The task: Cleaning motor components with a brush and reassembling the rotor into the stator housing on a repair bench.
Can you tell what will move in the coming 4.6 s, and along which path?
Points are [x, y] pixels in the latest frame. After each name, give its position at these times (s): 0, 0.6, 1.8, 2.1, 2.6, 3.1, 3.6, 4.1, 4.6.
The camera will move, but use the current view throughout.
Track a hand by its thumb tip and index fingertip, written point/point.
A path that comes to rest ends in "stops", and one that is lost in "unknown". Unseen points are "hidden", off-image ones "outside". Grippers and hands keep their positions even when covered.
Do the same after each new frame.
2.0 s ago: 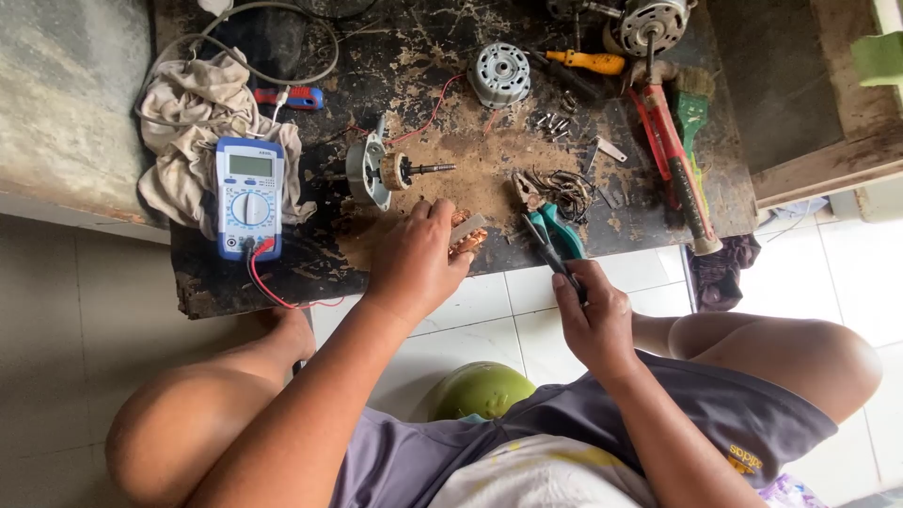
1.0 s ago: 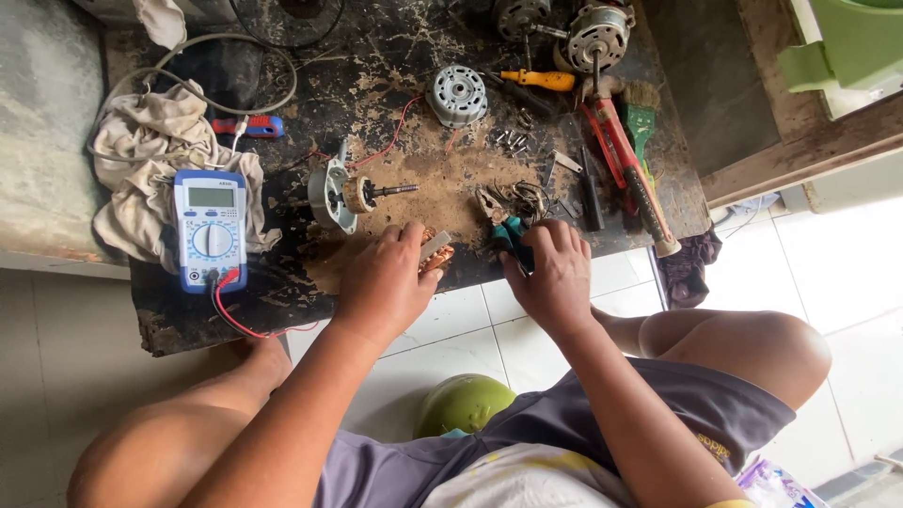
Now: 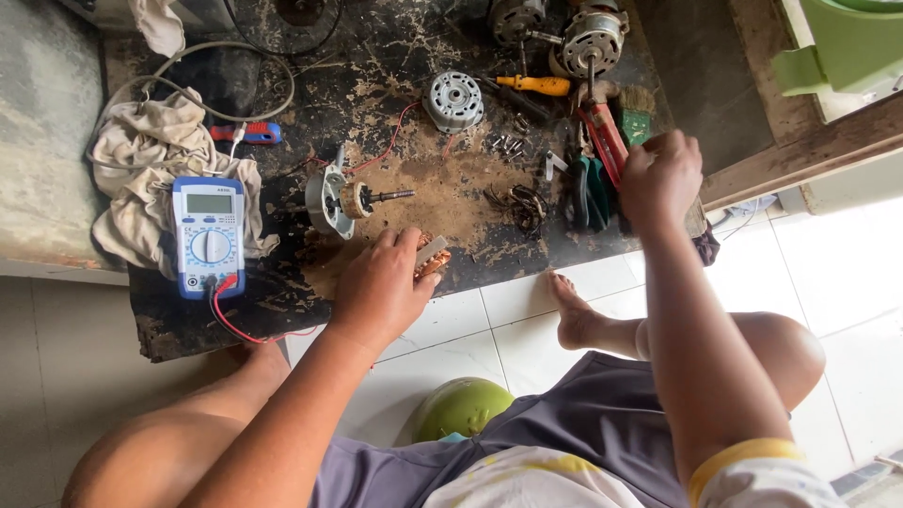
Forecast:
copper-wound stator: [427, 254] [425, 246] [345, 219] [349, 214] [329, 203] [314, 203] [322, 203] [338, 201] [377, 244]
green paintbrush: [636, 127] [668, 112] [415, 277] [518, 220] [369, 263] [416, 242] [465, 219] [419, 214] [378, 164]
left hand: [430, 280]/[415, 248] [430, 264]/[413, 240] [352, 248]/[323, 200] [364, 234]/[328, 208] [345, 218]/[308, 180] [332, 223]/[293, 187] [340, 224]/[300, 198] [350, 220]/[318, 198] [377, 263]/[362, 246]
right hand: [636, 155]/[650, 158] [664, 146]/[672, 136] [476, 266]/[458, 254] [570, 207]/[563, 201] [426, 252]/[412, 250] [488, 242]/[473, 223] [519, 228]/[509, 212] [470, 215]/[458, 210] [429, 174]/[420, 163]

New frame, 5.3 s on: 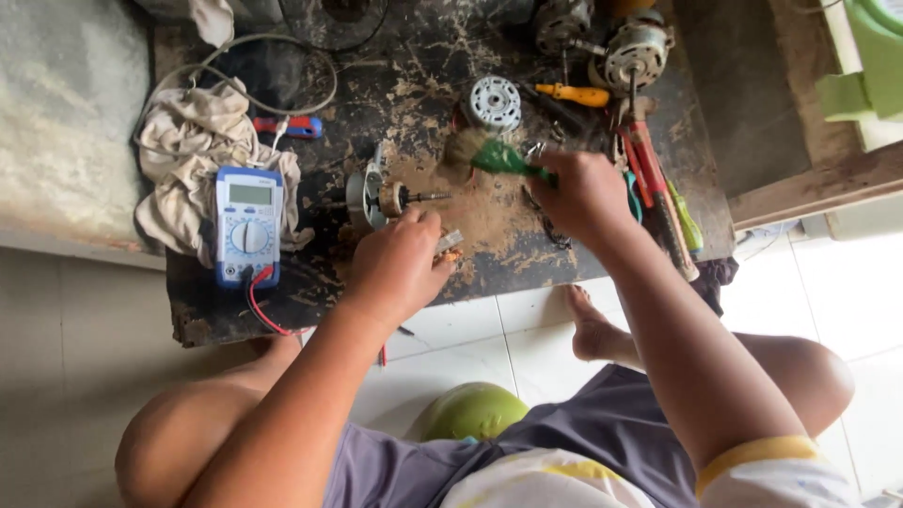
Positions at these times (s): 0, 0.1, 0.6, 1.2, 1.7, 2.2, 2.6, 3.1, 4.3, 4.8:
green paintbrush: [499, 158] [522, 177] [534, 175] [581, 217] [552, 192] [563, 242] [653, 188] [681, 167] stops
lime-green screwdriver: [686, 222] [686, 222] [686, 222] [686, 222] [686, 222] [686, 222] hidden hidden [603, 254] [528, 279]
thin red wire: [456, 121] [462, 135] [476, 164] stops
bunch of dark wire scraps: [555, 229] [555, 229] [555, 229] [570, 227] [583, 216] stops
left hand: [447, 264]/[432, 244] [441, 265]/[433, 246] [442, 272]/[432, 244] [444, 274]/[430, 250] [443, 274]/[426, 249] [442, 271]/[428, 246] [439, 276]/[430, 249] [437, 277]/[426, 242] [467, 267]/[449, 234] [453, 271]/[441, 225]
right hand: [533, 182]/[523, 168] [563, 202]/[557, 190] [569, 201]/[564, 189] [628, 232]/[621, 213] [592, 205]/[590, 193] [611, 253]/[594, 238] [686, 234]/[693, 213] [689, 213]/[705, 193] [600, 273]/[613, 263] [523, 298]/[536, 281]

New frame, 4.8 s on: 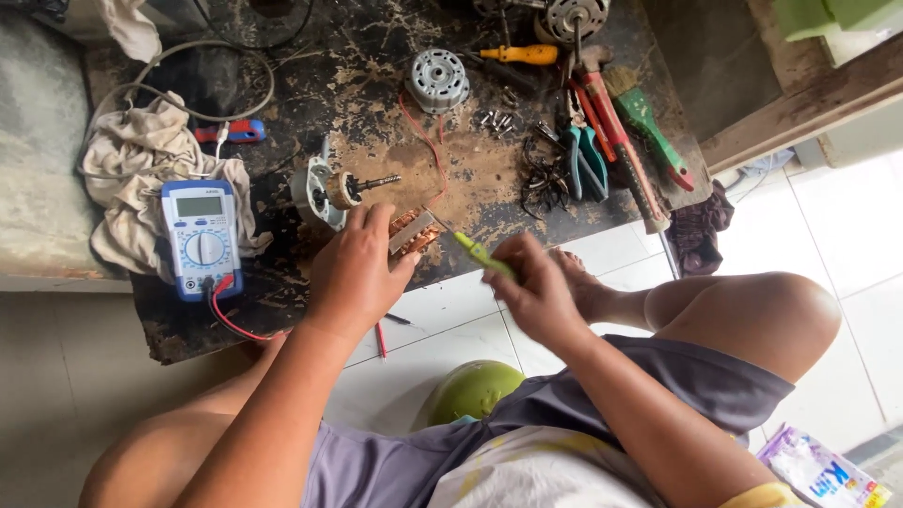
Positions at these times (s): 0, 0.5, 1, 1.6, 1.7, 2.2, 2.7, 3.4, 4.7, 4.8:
lime-green screwdriver: [483, 257] [636, 131] [609, 136] [610, 146] stops
grey metal motor housing with bracket: [316, 190] [316, 190] [316, 190] [317, 197] [324, 197] [323, 210] [333, 212] [367, 201] [395, 181] [390, 177]
rotor with steel shaft: [343, 189] [343, 189] [343, 189] [348, 193] [347, 194] [350, 203] [361, 200] [399, 194] [416, 170] [412, 168]
left hand: [408, 260]/[390, 215] [379, 246]/[365, 218] [296, 249]/[278, 216] [328, 223]/[289, 167] [335, 227]/[297, 160] [329, 241]/[307, 162] [350, 242]/[318, 177] [372, 228]/[363, 154] [423, 206]/[394, 131] [423, 199]/[390, 128]
right hand: [486, 276]/[497, 257] [626, 154]/[647, 134] [592, 178]/[607, 144] [524, 183]/[519, 171] [487, 204]/[481, 194] [429, 236]/[419, 202] [440, 227]/[417, 198] [434, 172]/[419, 151] [433, 171]/[422, 131] [432, 160]/[430, 131]

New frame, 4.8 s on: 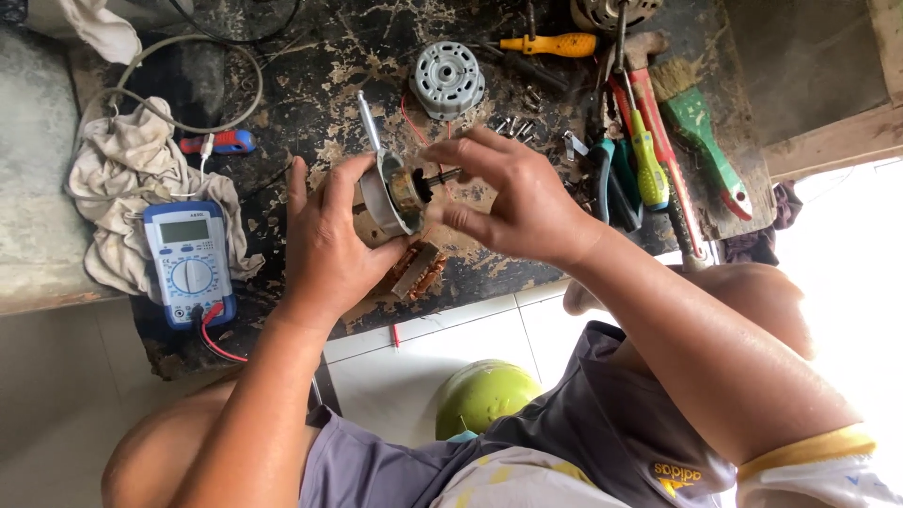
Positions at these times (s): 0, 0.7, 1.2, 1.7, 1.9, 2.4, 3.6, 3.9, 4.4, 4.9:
lime-green screwdriver: [648, 164] [648, 164] [648, 164] [648, 164] [648, 164] [648, 164] [648, 164] [648, 164] [645, 165] [617, 191]
grey metal motor housing with bracket: [385, 196] [372, 200] [362, 201] [362, 206] [361, 204] [361, 204] [337, 208] stops
rotor with steel shaft: [409, 188] [396, 194] [410, 181] [413, 188] [411, 186] [410, 183] [372, 183] stops
left hand: [416, 234]/[374, 159] [401, 242]/[359, 170] [387, 235]/[340, 170] [386, 241]/[341, 176] [384, 242]/[339, 174] [385, 240]/[337, 174] [371, 242]/[315, 191] stops
right hand: [418, 207]/[419, 167] [444, 178]/[456, 184] [462, 174]/[468, 159] [463, 169]/[482, 192] [460, 177]/[472, 170] [461, 171]/[473, 171] [706, 143]/[702, 137] [700, 135]/[683, 134] [650, 122]/[628, 117] [648, 138]/[630, 129]

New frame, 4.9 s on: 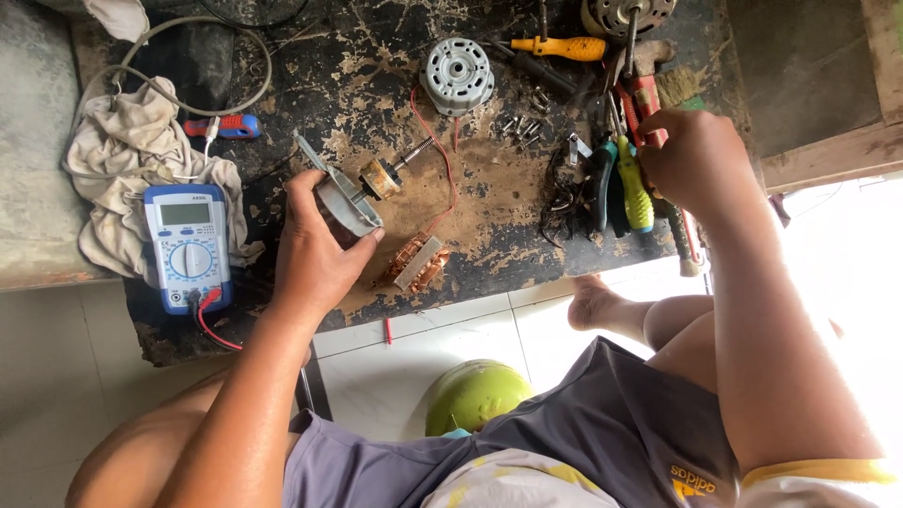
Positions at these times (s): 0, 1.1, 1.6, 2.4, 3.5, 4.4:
grey metal motor housing with bracket: [347, 203] [344, 204] [344, 205] [347, 206] [361, 191] [361, 186]
red toothbrush: [631, 117] [630, 127] [682, 67] [386, 209] [401, 189] [406, 174]
left hand: [378, 234]/[324, 180] [376, 237]/[323, 182] [346, 243]/[318, 186] [324, 240]/[312, 223] [351, 219]/[351, 228] [347, 209]/[356, 235]
right hand: [652, 145]/[634, 136] [626, 131]/[649, 162] [743, 142]/[740, 130] [443, 240]/[432, 224] [446, 198]/[434, 201] [462, 186]/[444, 191]

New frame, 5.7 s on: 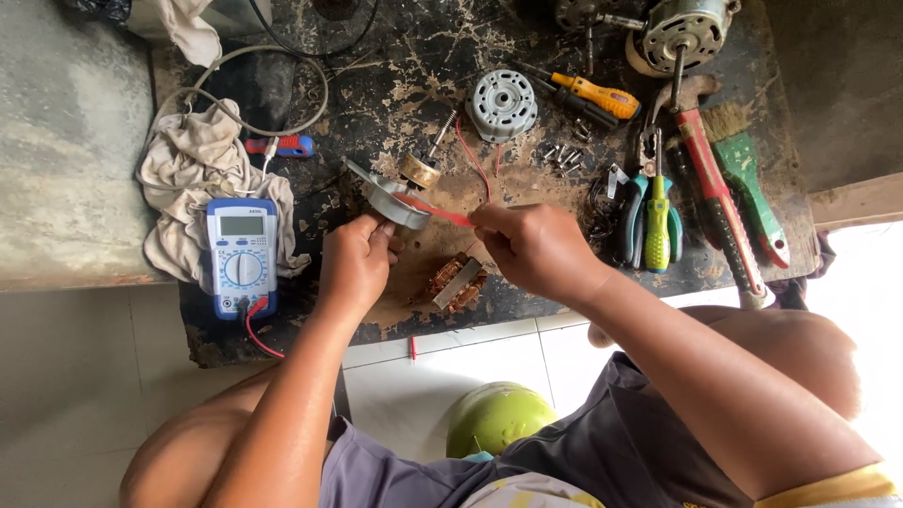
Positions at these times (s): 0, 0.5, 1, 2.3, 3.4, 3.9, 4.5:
left hand: [387, 227]/[396, 239] [387, 224]/[396, 239] [390, 233]/[381, 232] [406, 240]/[385, 238] [380, 235]/[393, 252] [385, 229]/[394, 250] [381, 237]/[393, 255]
right hand: [489, 234]/[475, 230] [489, 231]/[475, 233] [485, 230]/[473, 233] [491, 241]/[484, 246] [483, 236]/[476, 236] [511, 241]/[501, 245] [492, 235]/[482, 234]

